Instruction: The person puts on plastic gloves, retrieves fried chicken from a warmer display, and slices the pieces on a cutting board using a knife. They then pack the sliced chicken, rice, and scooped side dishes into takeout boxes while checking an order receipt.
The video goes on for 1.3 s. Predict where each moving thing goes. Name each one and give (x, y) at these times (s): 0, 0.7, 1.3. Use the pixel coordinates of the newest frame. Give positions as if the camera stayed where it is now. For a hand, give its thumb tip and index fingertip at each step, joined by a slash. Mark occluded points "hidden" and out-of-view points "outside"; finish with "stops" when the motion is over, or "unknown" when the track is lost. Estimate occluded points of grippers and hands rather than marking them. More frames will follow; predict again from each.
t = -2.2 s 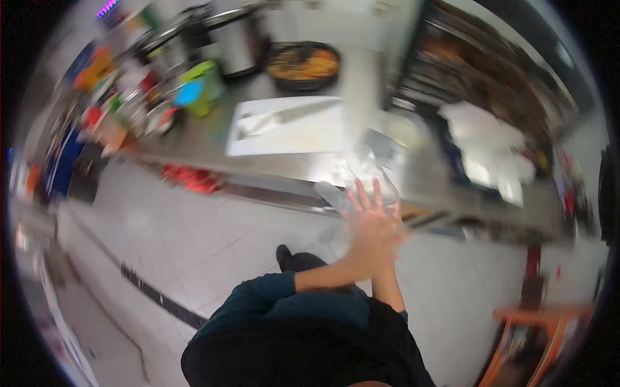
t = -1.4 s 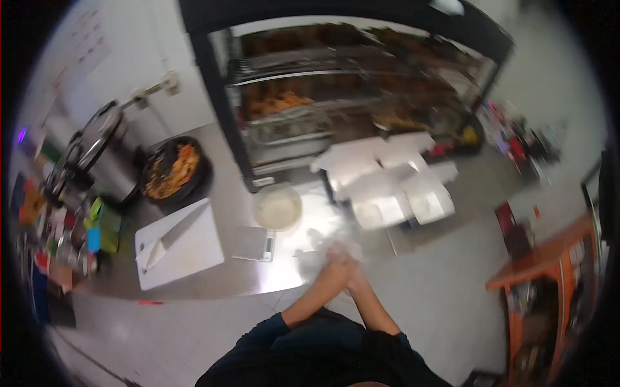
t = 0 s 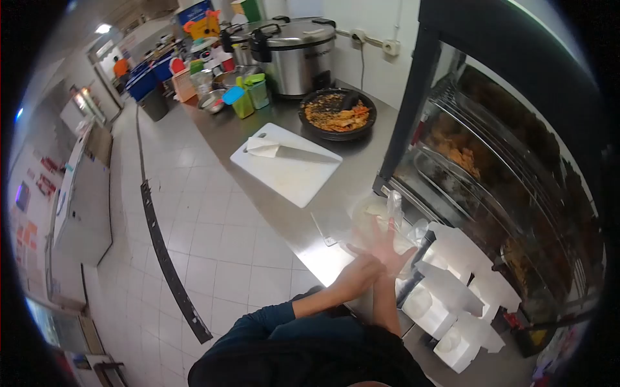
large kitchen knife with white handle: (289, 152) (308, 175) (306, 181)
sliding glass warmer door: (465, 174) (506, 208) (556, 256)
left hand: (377, 274)/(383, 267) (266, 141)/(270, 139) (266, 156)/(269, 147)
right hand: (419, 245)/(394, 217) (417, 131)/(420, 127) (489, 199)/(495, 198)

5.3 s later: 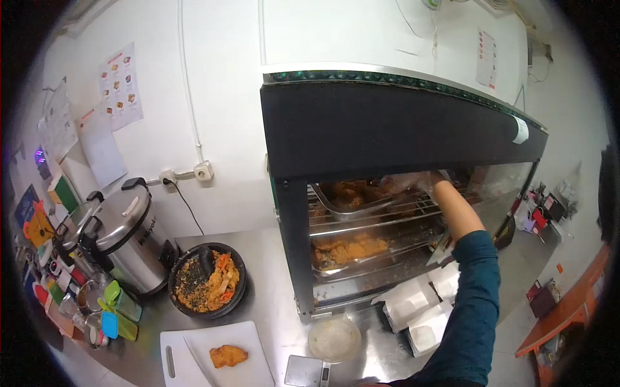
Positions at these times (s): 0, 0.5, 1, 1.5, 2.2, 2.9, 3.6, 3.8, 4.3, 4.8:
large kitchen knife with white handle: hidden hidden (210, 377) (255, 378) (209, 361) outside (240, 370) (238, 370) (184, 374) (230, 365)
sliding glass warmer door: (496, 203) (496, 203) (496, 203) (496, 203) (496, 203) (489, 209) (416, 236) (385, 250) (365, 257) (365, 257)
fried chicken fillet: hidden hidden hidden hidden (261, 357) (228, 358) (228, 358) (228, 358) (223, 358) (278, 364)
fried chicken fillet: hidden hidden hidden hidden (274, 350) (233, 351) stops
fried chicken fillet: (228, 357) (228, 357) (228, 357) (228, 357) (199, 350) (192, 346) stops

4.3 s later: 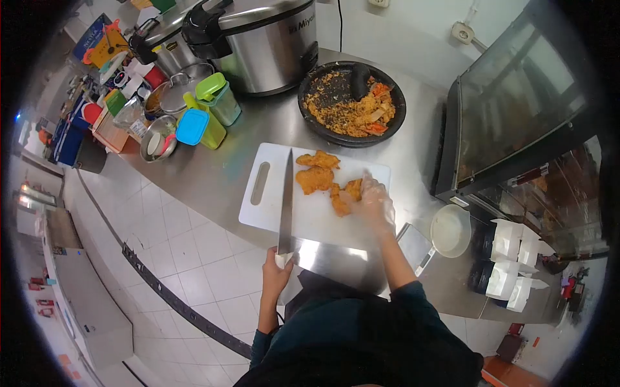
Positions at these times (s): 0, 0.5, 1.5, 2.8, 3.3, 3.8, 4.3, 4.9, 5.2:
large kitchen knife with white handle: (287, 208) (350, 210) (318, 214) (337, 234) (337, 245) (322, 234) (373, 230) (470, 279) (345, 221)
fried chicken fillet: (345, 198) (399, 231) (358, 214) (358, 214) (358, 214) (368, 209) (389, 209) (500, 279) (502, 281)
left hand: (295, 259)/(283, 249) (329, 245)/(325, 231) (302, 220)/(291, 218) (319, 244)/(308, 241) (313, 259)/(309, 252) (301, 269)/(293, 278) (373, 255)/(365, 259) (440, 289)/(428, 283) (330, 265)/(325, 265)
right hand: (354, 192)/(370, 176) (406, 226)/(412, 223) (357, 191)/(362, 166) (364, 201)/(374, 175) (367, 205)/(376, 182) (371, 223)/(367, 192) (393, 228)/(415, 200) (509, 281)/(511, 279) (431, 219)/(431, 207)

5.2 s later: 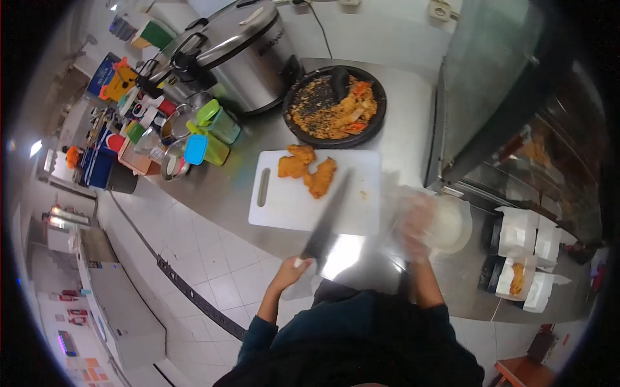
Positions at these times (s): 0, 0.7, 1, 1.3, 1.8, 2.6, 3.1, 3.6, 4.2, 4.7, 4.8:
large kitchen knife with white handle: (326, 221) (298, 213) (292, 194) (311, 194) (310, 192) (308, 209) (311, 219) (289, 211) (403, 228) (529, 287) (516, 285)
fried chicken fillet: (321, 178) (321, 178) (321, 178) (321, 178) (321, 178) (321, 178) (321, 178) (346, 193) (404, 227) (548, 295) (547, 295)
left hand: (311, 262)/(310, 263) (278, 240)/(273, 240) (277, 202)/(272, 197) (288, 202)/(284, 198) (288, 202)/(282, 197) (285, 216)/(281, 210) (291, 225)/(287, 220) (273, 242)/(270, 253) (381, 261)/(376, 261) (507, 293)/(498, 286) (496, 289)/(486, 282)
right hand: (411, 213)/(411, 201) (342, 198)/(350, 188) (329, 175)/(335, 156) (338, 169)/(343, 151) (341, 168)/(350, 150) (339, 182)/(353, 162) (344, 189)/(359, 170) (342, 212)/(339, 183) (412, 240)/(442, 218) (547, 294)/(555, 296) (548, 294)/(555, 295)

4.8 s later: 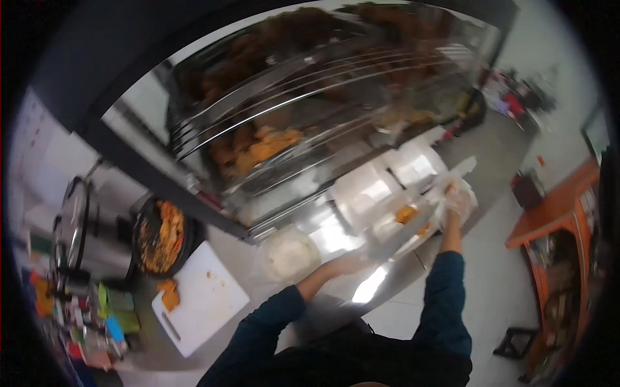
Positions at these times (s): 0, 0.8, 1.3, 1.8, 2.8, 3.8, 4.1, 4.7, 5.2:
large kitchen knife with white handle: (399, 239) (190, 349) (181, 336) (178, 325) (199, 331) (196, 335) (212, 328) (188, 330) (210, 303)
fried chicken fillet: (170, 300) (165, 302) (200, 314) (207, 310) (207, 310) (207, 310) (207, 310) (204, 310) (209, 303)
left hand: (375, 266)/(366, 265) (215, 376)/(223, 375) (194, 365)/(200, 368) (176, 336)/(173, 337) (196, 345)/(193, 344) (192, 346)/(189, 344) (209, 343)/(203, 340) (198, 357)/(203, 360) (224, 331)/(230, 335)
right hand: (462, 192)/(470, 184) (167, 309)/(164, 307) (190, 323)/(186, 304) (186, 294)/(179, 280) (195, 297)/(188, 282) (201, 295)/(199, 275) (205, 298)/(203, 277) (216, 336)/(200, 315) (206, 320)/(189, 305)

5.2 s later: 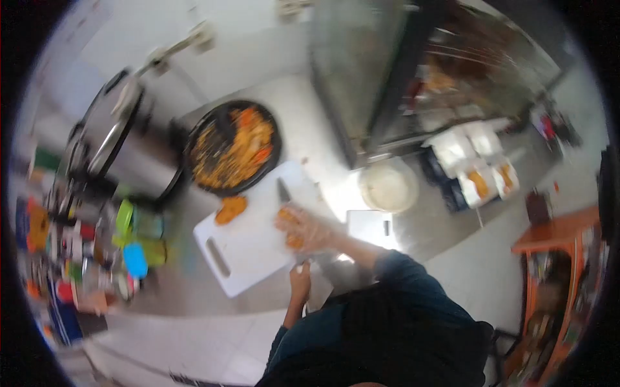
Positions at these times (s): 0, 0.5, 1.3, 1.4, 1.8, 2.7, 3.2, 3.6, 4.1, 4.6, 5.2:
large kitchen knife with white handle: (293, 227) (476, 140) (430, 189) (401, 208) (245, 286) (253, 244) (259, 242) (273, 234) (278, 238) (285, 240) (306, 234)
fried chicken fillet: (292, 227) (483, 146) (468, 155) (466, 158) (455, 160) stops
left hand: (307, 262)/(309, 268) (451, 166)/(444, 159) (416, 217)/(405, 215) (385, 241)/(375, 237) (276, 315)/(279, 313) (247, 268)/(241, 272) (253, 263)/(247, 268) (266, 255)/(260, 256) (268, 254)/(263, 252) (275, 255)/(268, 255) (297, 253)/(289, 255)
right hand: (294, 246)/(282, 224) (486, 147)/(492, 130) (468, 159)/(463, 147) (466, 159)/(458, 147) (296, 206)/(289, 205) (269, 200)/(262, 189) (260, 210)/(251, 201) (275, 201)/(269, 187) (286, 202)/(279, 185) (292, 202)/(290, 182) (306, 199)/(303, 174)

